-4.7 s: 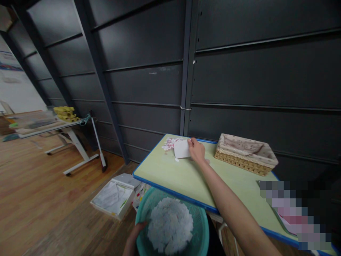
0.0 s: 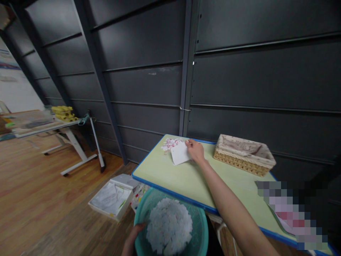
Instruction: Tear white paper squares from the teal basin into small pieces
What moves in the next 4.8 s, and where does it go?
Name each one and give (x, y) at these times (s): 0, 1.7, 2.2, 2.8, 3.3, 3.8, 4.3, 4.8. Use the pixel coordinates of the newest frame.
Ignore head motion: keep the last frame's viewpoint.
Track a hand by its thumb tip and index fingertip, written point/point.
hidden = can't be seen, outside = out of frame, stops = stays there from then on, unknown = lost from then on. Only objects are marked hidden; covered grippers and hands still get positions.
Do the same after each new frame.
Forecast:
white plastic scraper card: (180, 153) (176, 159) (173, 163) (183, 152) (177, 163) (176, 149) (187, 147) (185, 148)
right hand: (187, 142)/(187, 142) (181, 146)/(180, 148) (176, 151)/(177, 154) (187, 142)/(187, 146) (177, 153)/(180, 155) (182, 143)/(182, 145) (193, 140)/(194, 140) (190, 141)/(191, 141)

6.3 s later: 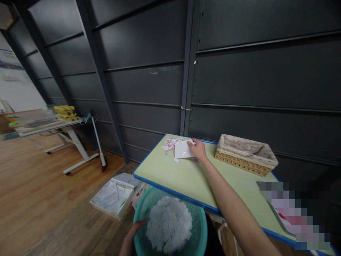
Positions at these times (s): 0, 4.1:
white plastic scraper card: (184, 149) (196, 158)
right hand: (189, 142)/(189, 142) (202, 150)/(201, 152)

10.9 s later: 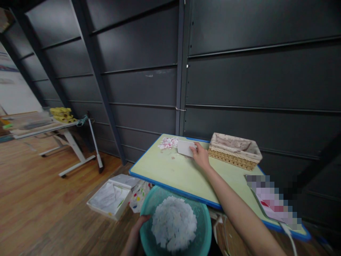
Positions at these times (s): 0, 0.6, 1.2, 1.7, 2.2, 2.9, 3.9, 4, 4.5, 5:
white plastic scraper card: (185, 148) (185, 150) (183, 164) (189, 152) (191, 154) (191, 156) (186, 166) (183, 169) (176, 171) (150, 160)
right hand: (192, 147)/(192, 144) (192, 148)/(191, 145) (187, 155)/(186, 154) (195, 147)/(195, 144) (197, 148)/(196, 145) (196, 150)/(195, 149) (187, 161)/(189, 158) (186, 163)/(189, 160) (181, 165)/(182, 162) (148, 171)/(145, 166)

